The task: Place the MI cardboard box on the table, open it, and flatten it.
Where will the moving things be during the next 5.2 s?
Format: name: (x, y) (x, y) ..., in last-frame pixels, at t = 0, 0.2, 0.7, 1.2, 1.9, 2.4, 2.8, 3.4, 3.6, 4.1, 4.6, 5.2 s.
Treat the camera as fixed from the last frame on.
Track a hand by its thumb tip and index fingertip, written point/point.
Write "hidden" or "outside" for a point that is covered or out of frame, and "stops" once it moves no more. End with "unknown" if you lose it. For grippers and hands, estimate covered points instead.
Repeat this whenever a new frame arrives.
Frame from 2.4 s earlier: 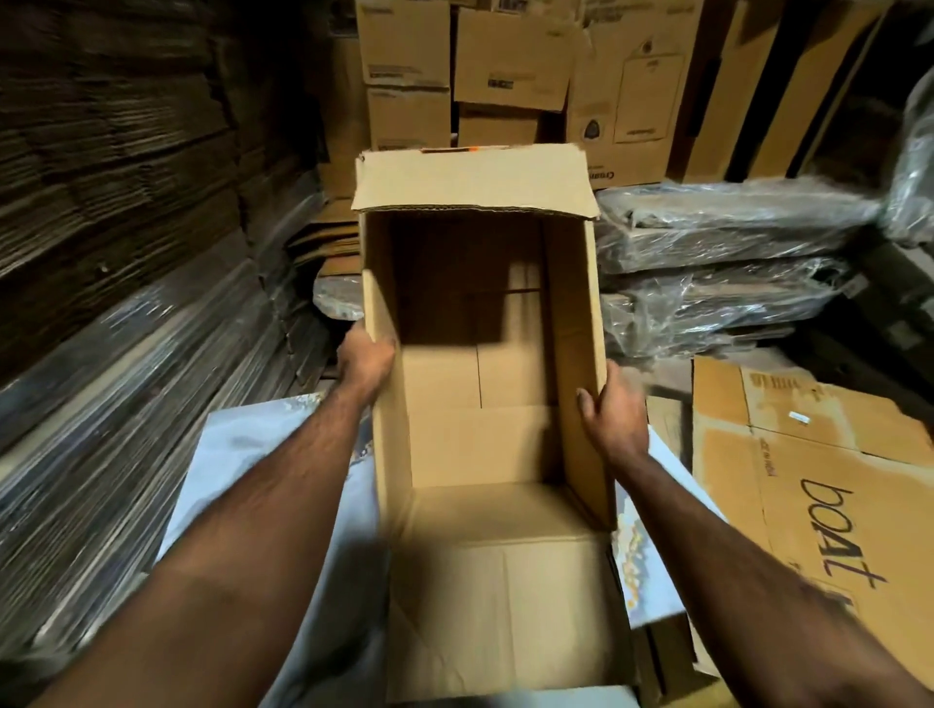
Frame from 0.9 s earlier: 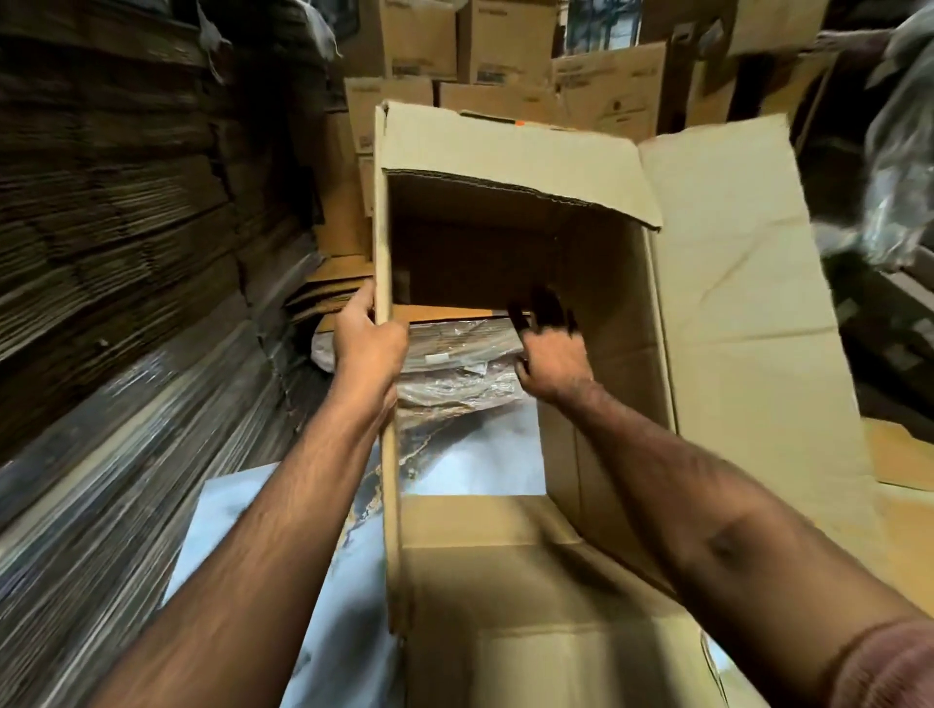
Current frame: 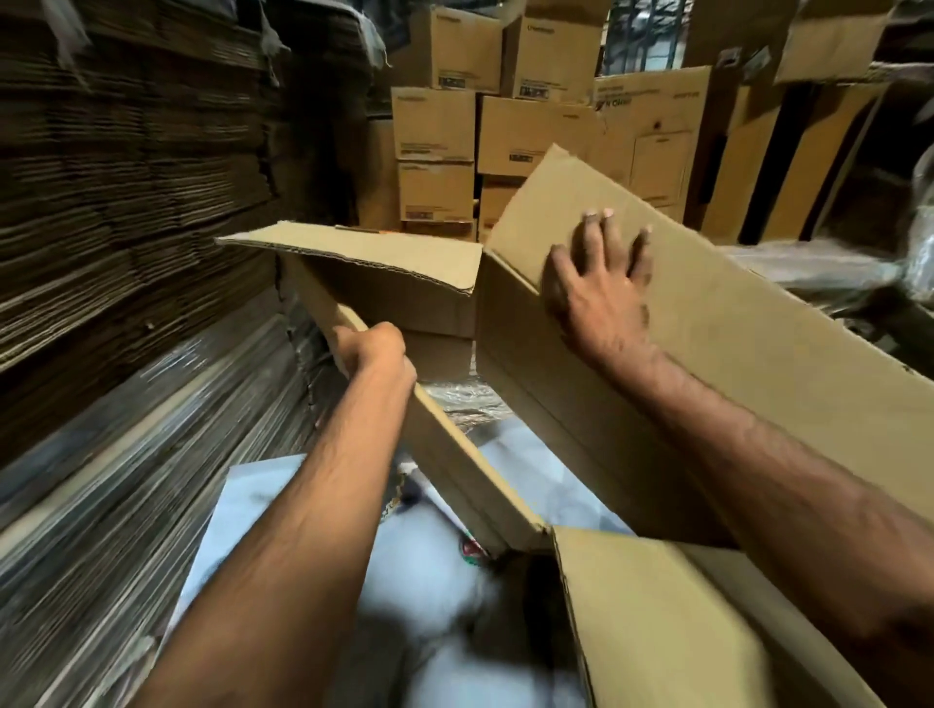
brown MI cardboard box: (533, 401) (525, 397) (519, 399) (512, 521) (483, 556) (481, 548) (500, 569) (531, 572) (539, 571) (546, 549) (591, 516) (618, 516)
left hand: (374, 334)/(354, 328) (369, 370)/(342, 373) (426, 446)/(430, 435) (457, 595)/(449, 597) (314, 645)/(285, 632) (360, 689)/(305, 664) outside (414, 623)/(396, 631) (409, 609)/(407, 608) (485, 595)/(503, 602) (579, 555)/(586, 554) (572, 549)/(578, 549)
right hand: (559, 310)/(566, 248) (557, 283)/(614, 209) (521, 336)/(541, 301) (566, 575)/(541, 549) (420, 656)/(427, 613) (455, 658)/(474, 622) (438, 673)/(475, 620) (502, 703)/(527, 637) outside/(521, 666) outside/(581, 637) (620, 658)/(640, 640) (752, 639)/(730, 635)

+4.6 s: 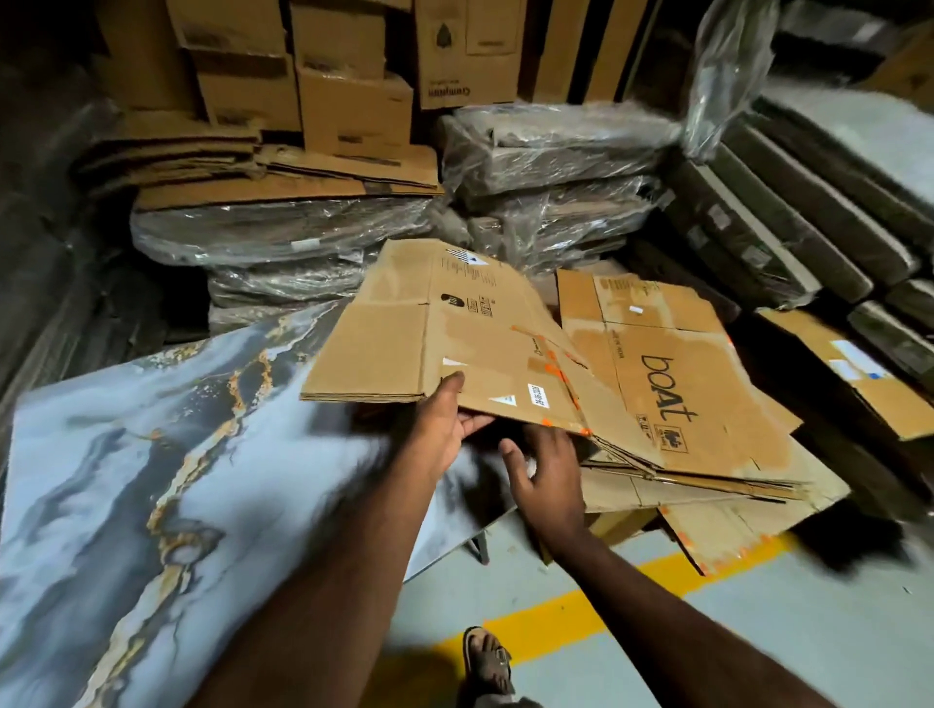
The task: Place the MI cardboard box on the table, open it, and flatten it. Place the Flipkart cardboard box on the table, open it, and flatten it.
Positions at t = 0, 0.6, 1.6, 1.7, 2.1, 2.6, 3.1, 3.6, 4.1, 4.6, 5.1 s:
brown MI cardboard box: (474, 336) (539, 318) (858, 213) (854, 229) (814, 283) (795, 287) (754, 315) (778, 305) outside stops
left hand: (465, 378)/(469, 379) (458, 374)/(462, 376) (639, 284)/(633, 281) (650, 306)/(645, 299) (659, 364)/(656, 359) (662, 381)/(658, 380) (648, 405)/(637, 413) (664, 385)/(650, 385) (537, 417)/(542, 407) outside unknown
right hand: (507, 441)/(518, 428) (594, 405)/(579, 409) (806, 305)/(816, 300) (811, 318)/(818, 316) (786, 377)/(786, 392) (718, 396)/(719, 401) (700, 447)/(680, 419) (685, 429)/(674, 404) (580, 405)/(561, 379) outside unknown

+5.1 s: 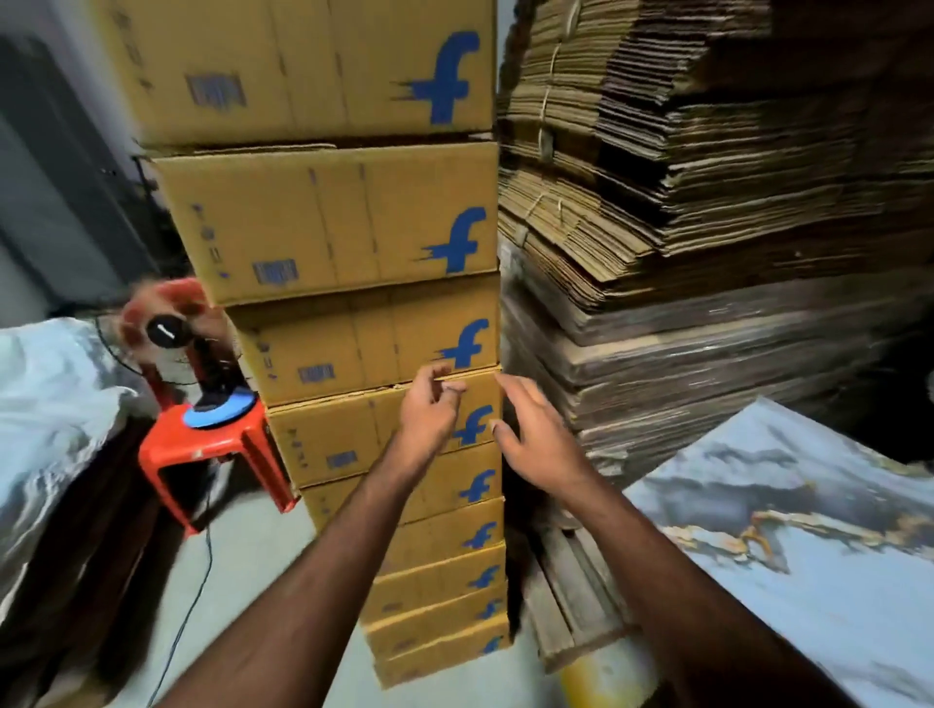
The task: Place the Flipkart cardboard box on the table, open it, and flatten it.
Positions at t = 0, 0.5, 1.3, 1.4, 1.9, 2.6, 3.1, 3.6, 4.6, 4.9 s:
yellow-brown Flipkart cardboard box: (314, 61) (314, 61) (319, 44) (325, 40) outside outside hidden outside outside outside
left hand: (454, 386)/(455, 369) (316, 91)/(300, 56) (194, 48)/(118, 77) (193, 37)/(114, 68) outside outside outside outside/(913, 266) outside (897, 595)/(883, 539)
right hand: (494, 420)/(496, 371) (434, 118)/(465, 40) (430, 64)/(501, 56) (432, 54)/(505, 49) outside unknown

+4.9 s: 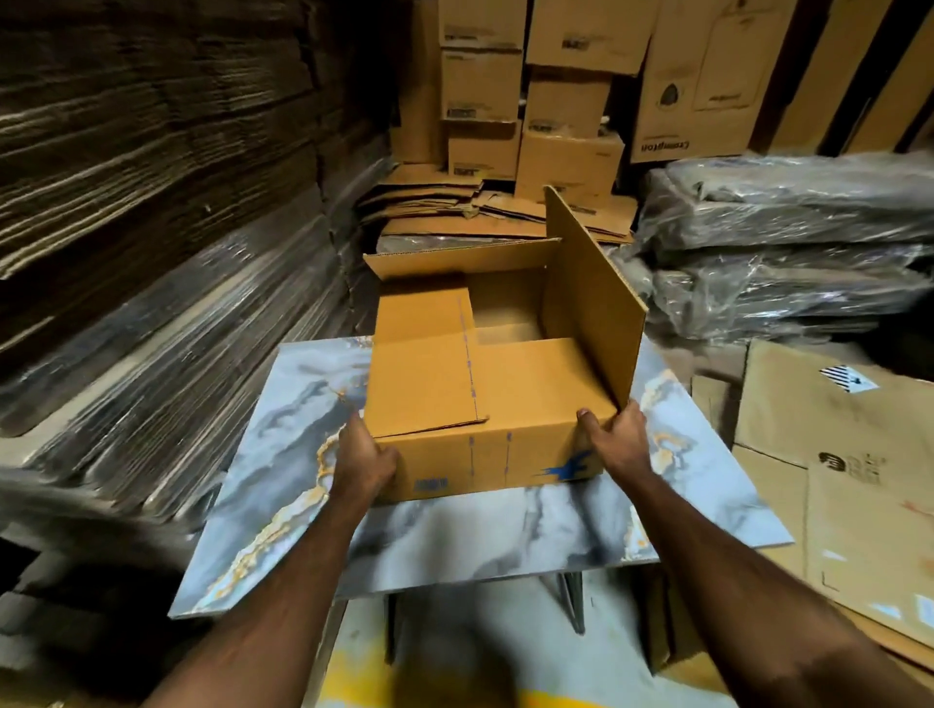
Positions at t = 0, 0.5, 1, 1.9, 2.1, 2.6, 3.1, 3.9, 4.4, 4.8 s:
yellow-brown Flipkart cardboard box: (493, 382) (482, 384) (490, 372) (474, 350) (465, 316) (450, 292) (453, 287) (509, 356) (507, 360) (493, 364)
left hand: (388, 457)/(366, 423) (438, 442)/(442, 400) (534, 438)/(523, 380) (509, 370)/(491, 322) (482, 319)/(458, 279) (439, 257)/(420, 247) (392, 295)/(428, 290) (461, 453)/(484, 443) (377, 392)/(400, 393) (374, 399)/(395, 428)
right hand: (584, 412)/(617, 409) (582, 455)/(598, 453) (591, 472)/(600, 463) (592, 401)/(589, 399) (596, 331)/(582, 336) (497, 310)/(500, 297) (431, 253)/(448, 176) (484, 378)/(514, 369) (478, 383)/(503, 350) (471, 386)/(493, 353)

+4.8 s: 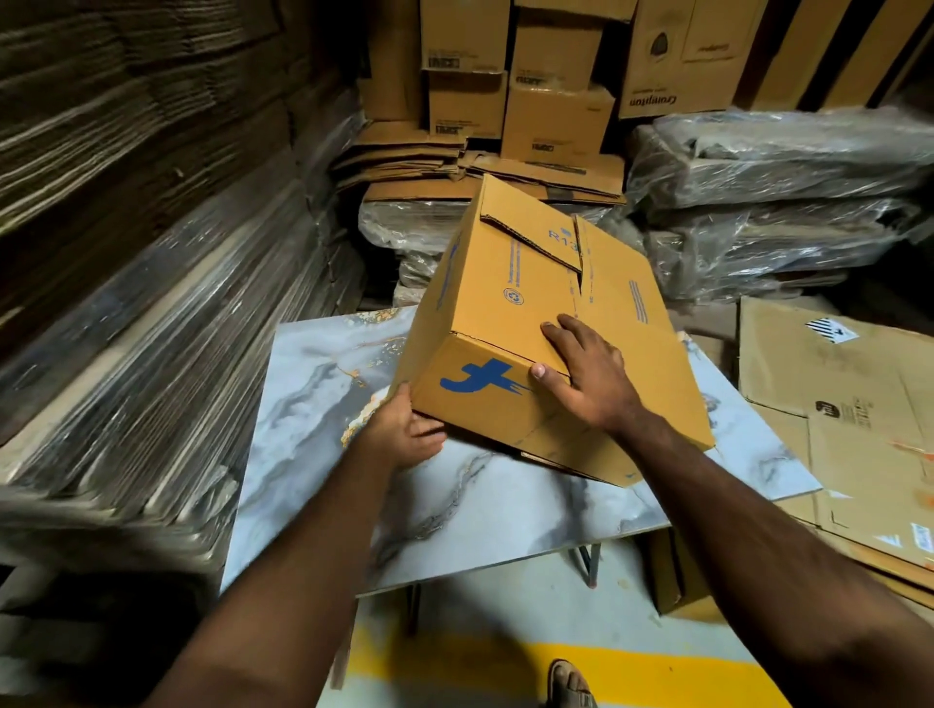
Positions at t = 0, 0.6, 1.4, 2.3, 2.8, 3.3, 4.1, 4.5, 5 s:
yellow-brown Flipkart cardboard box: (547, 336) (569, 340) (557, 327) (572, 323) (568, 323) (539, 324) (564, 332) (568, 344) (540, 349)
left hand: (414, 380)/(436, 409) (521, 275)/(481, 260) (584, 336)/(528, 257) (593, 259)/(563, 243) (582, 251)/(552, 239) (552, 259)/(528, 252) (548, 202)/(518, 192) (554, 199)/(511, 191) (531, 207)/(498, 238)
right hand: (539, 361)/(548, 324) (556, 323)/(557, 313) (610, 307)/(601, 305) (559, 297)/(563, 283) (561, 288)/(564, 272) (522, 295)/(539, 297) (571, 293)/(603, 286) (573, 311)/(609, 308) (524, 307)/(556, 264)

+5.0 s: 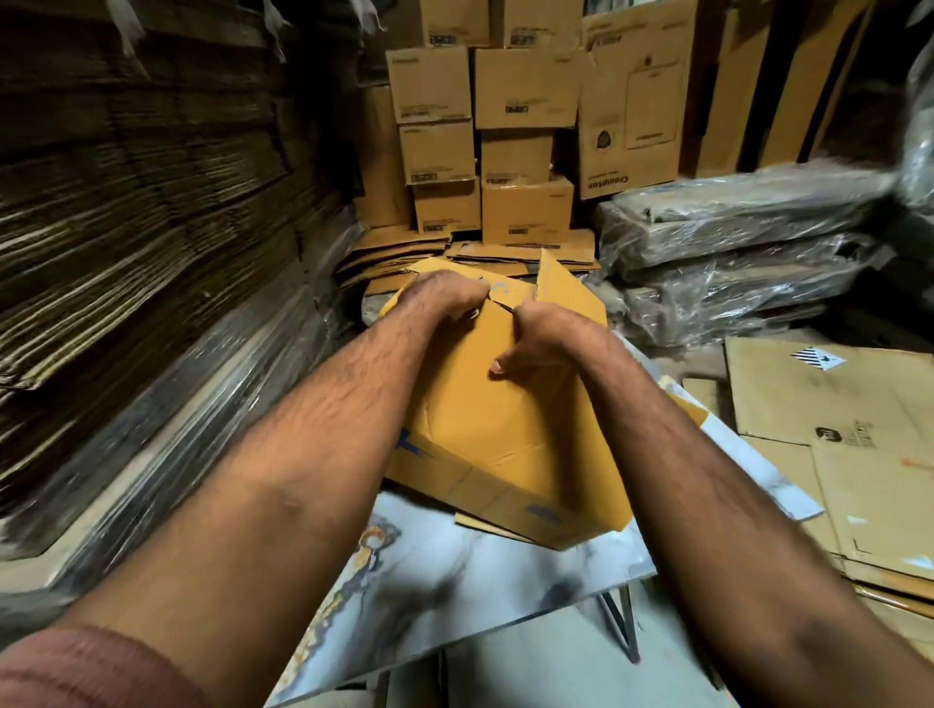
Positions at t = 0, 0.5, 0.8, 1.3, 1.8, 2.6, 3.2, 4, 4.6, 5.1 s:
yellow-brown Flipkart cardboard box: (511, 401) (488, 413) (474, 405) (464, 404) (460, 360) (463, 353) (489, 358) (504, 350) (502, 345) (501, 359)
left hand: (487, 287)/(464, 315) (486, 318)/(441, 311) (435, 357)/(423, 367) (418, 389)/(397, 407) (441, 392)/(423, 382) (432, 459)/(422, 415) (424, 410)/(410, 379) (447, 282)/(475, 227) (478, 193)/(480, 170) (483, 114)/(457, 113)
right hand: (488, 367)/(513, 329) (443, 425)/(450, 415) (444, 457)/(435, 453) (433, 453)/(435, 455) (491, 431)/(484, 432) (500, 382)/(499, 328) (633, 395)/(631, 338) (664, 400)/(663, 334) (638, 381)/(630, 317) (512, 272)/(528, 214)

